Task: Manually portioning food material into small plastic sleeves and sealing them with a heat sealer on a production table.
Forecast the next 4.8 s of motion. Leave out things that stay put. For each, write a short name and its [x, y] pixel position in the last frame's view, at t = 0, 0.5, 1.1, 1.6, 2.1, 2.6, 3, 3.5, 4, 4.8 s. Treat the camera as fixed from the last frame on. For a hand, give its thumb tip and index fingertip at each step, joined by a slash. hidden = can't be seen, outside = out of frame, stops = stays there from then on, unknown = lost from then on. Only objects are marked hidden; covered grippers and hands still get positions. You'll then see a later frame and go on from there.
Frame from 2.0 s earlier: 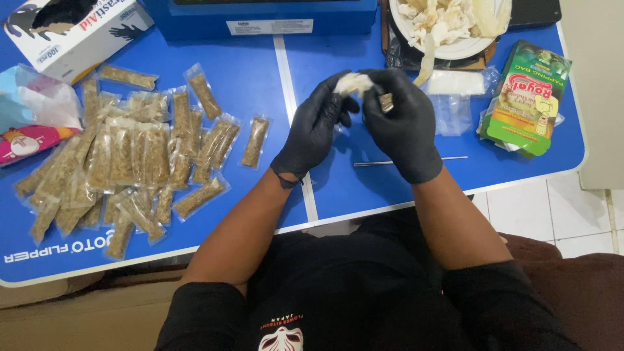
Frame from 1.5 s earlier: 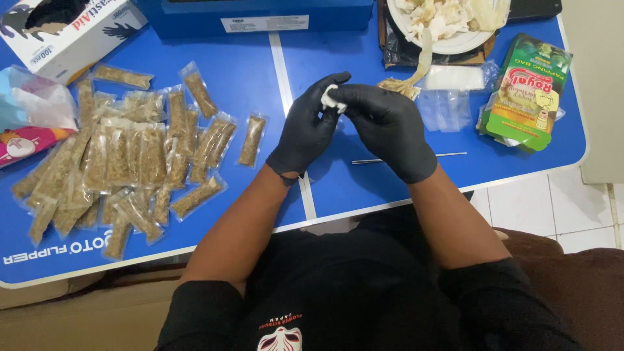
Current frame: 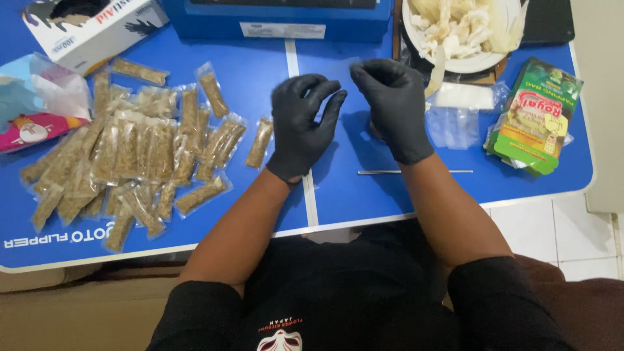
empty clear plastic sleeve: [339, 68] [319, 55] [331, 63] [327, 60] [333, 62] [333, 61] [331, 65] [336, 70] [335, 71] [329, 91]
left hand: [339, 92]/[336, 79] [328, 94]/[329, 67] [333, 94]/[334, 76] [329, 92]/[330, 78] [335, 95]/[338, 80] [330, 89]/[333, 81] [325, 88]/[328, 80] [321, 87]/[327, 84] [324, 90]/[331, 90] [322, 90]/[334, 63]
right hand: [350, 68]/[352, 67] [328, 72]/[327, 72] [337, 77]/[339, 83] [333, 79]/[334, 81] [340, 79]/[339, 83] [337, 82]/[336, 85] [333, 87]/[333, 91] [330, 89]/[327, 88] [333, 90]/[330, 89] [335, 92]/[335, 96]

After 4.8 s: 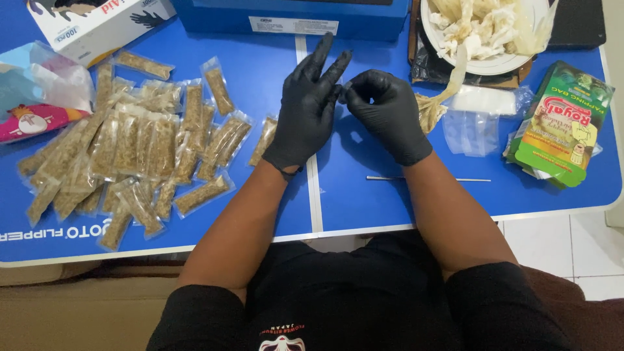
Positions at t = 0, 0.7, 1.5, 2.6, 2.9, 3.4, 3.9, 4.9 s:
empty clear plastic sleeve: [341, 90] [335, 99] [328, 103] [330, 72] [357, 93] hidden hidden [328, 107]
left hand: [333, 88]/[347, 59] [333, 86]/[339, 80] [327, 80]/[313, 87] [300, 59]/[296, 42] [366, 105]/[368, 85] [368, 110]/[372, 98] [358, 128]/[354, 124] [327, 112]/[329, 106]
right hand: [348, 91]/[348, 95] [341, 93]/[340, 96] [340, 104]/[345, 111] [353, 82]/[365, 92] [365, 94]/[368, 100] [365, 109]/[371, 119] [354, 124]/[367, 141] [379, 156]/[384, 149]

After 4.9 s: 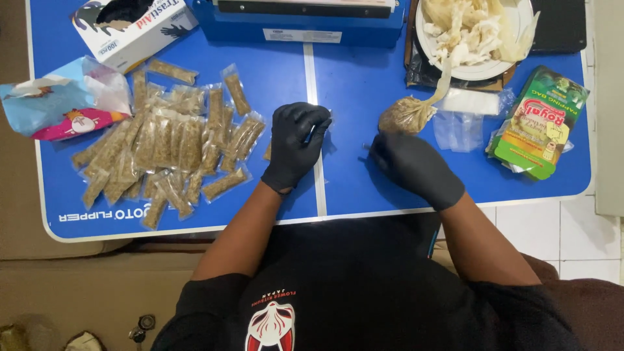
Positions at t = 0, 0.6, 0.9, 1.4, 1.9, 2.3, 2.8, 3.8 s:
empty clear plastic sleeve: [329, 117] [329, 117] [328, 115] [332, 128] [340, 135] [341, 132] [344, 139] [319, 121]
thin metal stick: hidden [422, 96] [420, 102] [388, 115] [386, 117] [389, 129] [385, 135] [344, 140]
left hand: [328, 121]/[329, 117] [327, 122]/[330, 118] [326, 120]/[328, 115] [333, 122]/[335, 120] [337, 130]/[341, 131] [339, 131]/[340, 127] [345, 136]/[346, 132] [318, 120]/[317, 112]
right hand: [372, 155]/[377, 149] [464, 79]/[456, 80] [463, 90]/[467, 87] [403, 103]/[408, 107] [370, 119]/[374, 122] [354, 129]/[367, 129] [354, 129]/[362, 132] [368, 131]/[374, 119]

